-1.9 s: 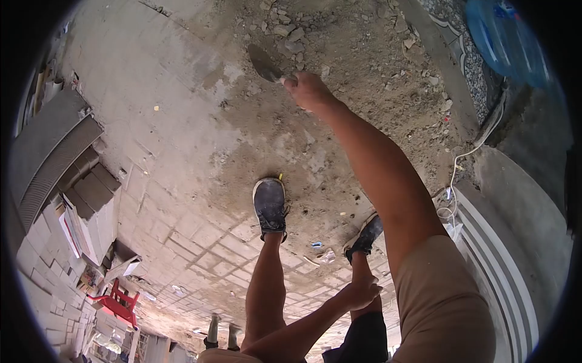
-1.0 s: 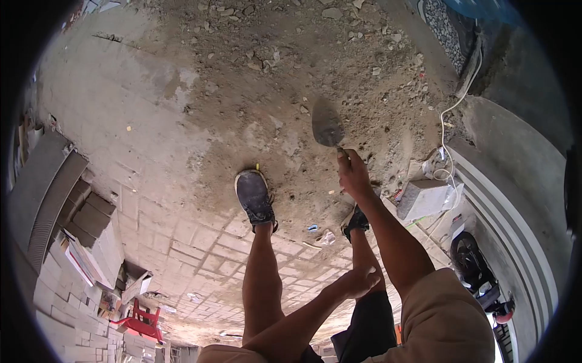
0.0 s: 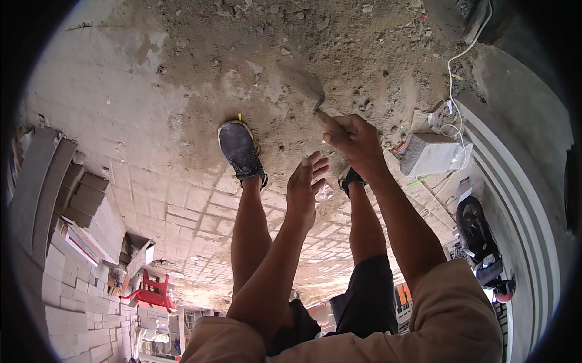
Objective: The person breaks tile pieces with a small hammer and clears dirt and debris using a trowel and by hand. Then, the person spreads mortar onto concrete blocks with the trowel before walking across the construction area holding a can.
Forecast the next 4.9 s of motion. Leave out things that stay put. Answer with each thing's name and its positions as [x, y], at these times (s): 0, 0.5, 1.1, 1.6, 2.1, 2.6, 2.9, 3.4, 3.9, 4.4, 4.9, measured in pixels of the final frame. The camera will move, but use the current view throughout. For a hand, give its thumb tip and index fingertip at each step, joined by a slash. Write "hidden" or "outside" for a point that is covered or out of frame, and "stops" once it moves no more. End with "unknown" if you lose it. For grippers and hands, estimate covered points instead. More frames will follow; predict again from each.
pointed trowel with wooden handle: [315, 98] [301, 145] [294, 138] [371, 109] [370, 113] [396, 35] [426, 81] [420, 34] [401, 24] [409, 19] [401, 22]
left hand: [307, 159]/[321, 157] [310, 163]/[326, 165] [308, 163]/[318, 161] [312, 164]/[315, 160] [313, 175]/[319, 175] [319, 171]/[325, 171] [320, 167]/[325, 167] [330, 168]/[334, 168] stops
right hand: [329, 136]/[333, 125] [330, 195]/[341, 179] [385, 122]/[383, 115] [350, 145]/[352, 144] [370, 131]/[360, 143] [403, 46]/[391, 53] [414, 82]/[409, 84] [399, 45]/[404, 46] [362, 30]/[377, 23] [384, 25]/[391, 29] [371, 29]/[383, 29]

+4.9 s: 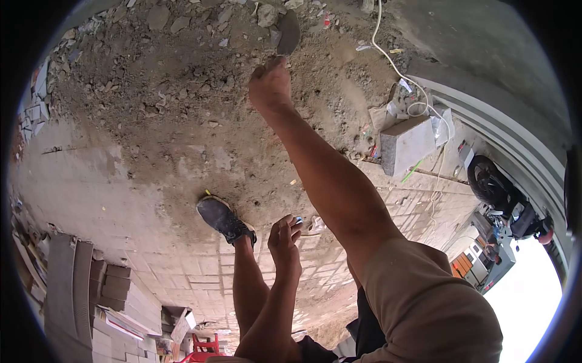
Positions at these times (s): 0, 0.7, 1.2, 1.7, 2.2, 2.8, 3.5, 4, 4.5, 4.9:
pointed trowel with wooden handle: [286, 42] [238, 57] [177, 118] [159, 71] [112, 108] [99, 71] [204, 33] [182, 131] [189, 68] [220, 59]
left hand: [283, 221]/[292, 217] [279, 222]/[288, 217] [266, 221]/[279, 215] [252, 229]/[266, 222] [245, 238]/[260, 229] [233, 234]/[246, 226] [258, 229]/[270, 221] [291, 227]/[300, 222] [294, 227]/[302, 221] [296, 226]/[305, 221]
right hand: [260, 69]/[274, 60] [268, 78]/[272, 69] [203, 131]/[212, 124] [173, 80]/[190, 74] [120, 112]/[135, 103] [103, 65]/[118, 68] [218, 42]/[238, 56] [202, 128]/[219, 123] [208, 66]/[231, 67] [242, 65]/[260, 67]

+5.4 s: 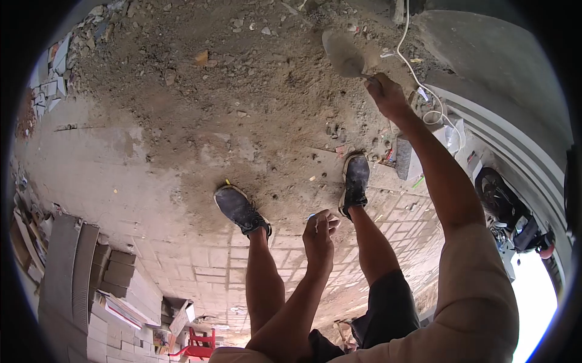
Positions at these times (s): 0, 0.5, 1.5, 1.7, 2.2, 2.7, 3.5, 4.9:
pointed trowel with wooden handle: [349, 61] [359, 96] [436, 145] [433, 119] [422, 159] [387, 166] [431, 115] [411, 107]
white electrical cable: [398, 51] [398, 51] [398, 51] [398, 51] [398, 51] [398, 51] [398, 51] [428, 74]
left hand: [322, 216]/[329, 212] [321, 214]/[325, 211] [343, 225]/[341, 224] [351, 209]/[349, 206] [401, 226]/[393, 224] [364, 191]/[352, 187] [363, 187]/[348, 183] [447, 66]/[442, 72]
right hand: [367, 83]/[372, 86] [346, 117]/[351, 118] [429, 156]/[424, 158] [424, 131]/[421, 133] [408, 160]/[407, 162] [367, 169]/[370, 170] [418, 118]/[419, 121] [405, 107]/[407, 109]

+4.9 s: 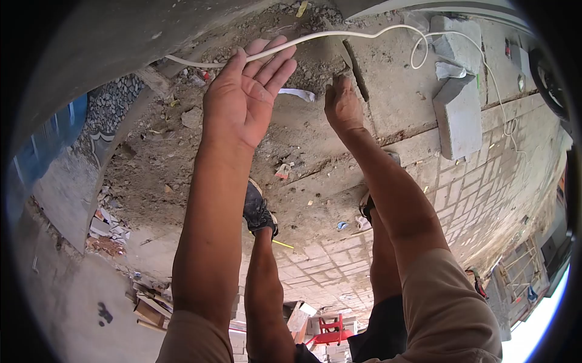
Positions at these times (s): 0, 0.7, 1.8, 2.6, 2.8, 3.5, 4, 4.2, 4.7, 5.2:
pointed trowel with wooden handle: [340, 76] hidden [267, 150] [245, 114] [168, 136] [207, 125] [230, 126] [233, 147] stops
white electrical cable: [282, 46] [267, 102] [281, 61] stops
dusty clear plastic bag: hidden hidden [242, 144] hidden hidden [214, 77] [214, 77] [210, 74] [231, 67] [228, 76]
left hand: [237, 50]/[263, 44] [227, 111]/[246, 101] [243, 325]/[234, 309] [262, 343]/[247, 328] [260, 342]/[245, 328] [256, 342]/[241, 329] [251, 343]/[238, 329] [250, 341]/[238, 327] [245, 341]/[234, 324] [242, 340]/[232, 324]
right hand: [330, 87]/[338, 84] [254, 120]/[261, 113] [260, 165]/[269, 159] [212, 144]/[222, 140] [169, 172]/[175, 161] [191, 167]/[197, 159] [228, 138]/[243, 129] [192, 95]/[208, 91] [239, 81]/[242, 83] [216, 84]/[229, 66]

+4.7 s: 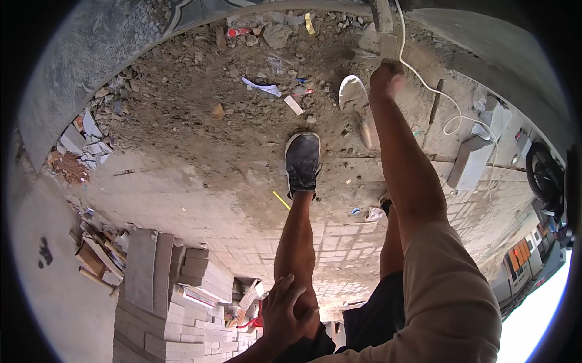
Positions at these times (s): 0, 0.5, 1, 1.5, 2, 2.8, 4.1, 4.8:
pointed trowel with wooden handle: [356, 105] [356, 105] [356, 105] [356, 105] [356, 105] [356, 105] [345, 105] outside
dusty clear plastic bag: [373, 42] [360, 45] [362, 42] [338, 57] [267, 103] [272, 44] [357, 128] outside
left hand: [315, 309]/[302, 291] [316, 308]/[305, 290] [314, 309]/[303, 291] [313, 309]/[301, 292] [311, 309]/[299, 292] [305, 311]/[294, 293] [340, 312]/[324, 297] outside
right hand: [382, 59]/[379, 60] [355, 44]/[370, 39] [353, 44]/[374, 36] [340, 61]/[348, 52] [275, 102]/[271, 85] [278, 34]/[280, 23] [350, 129]/[350, 124] outside

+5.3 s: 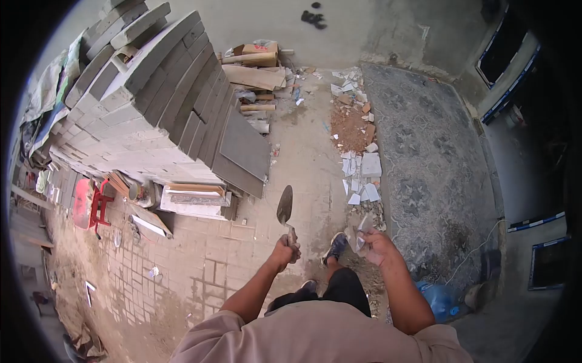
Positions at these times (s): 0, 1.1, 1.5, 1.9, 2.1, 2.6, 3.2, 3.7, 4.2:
pointed trowel with wooden handle: [286, 213] [244, 167] [252, 100] [281, 53] [310, 36] [343, 49] [323, 65] [307, 72] [317, 80]
dusty clear plastic bag: [364, 235] [334, 81] [235, 23] [200, 101] stops
left hand: [299, 245]/[297, 239] [261, 179]/[258, 182] [257, 111]/[255, 113] [285, 59]/[282, 61] [312, 41]/[309, 43] [305, 54]/[308, 56] [299, 71]/[295, 74] stops
right hand: [360, 235]/[356, 228] [336, 77]/[339, 81] [241, 22]/[245, 22] [317, 60]/[316, 64] [316, 42]/[314, 52] [341, 55]/[340, 57] [320, 68]/[323, 71] [304, 75]/[307, 75] [313, 82]/[316, 83]

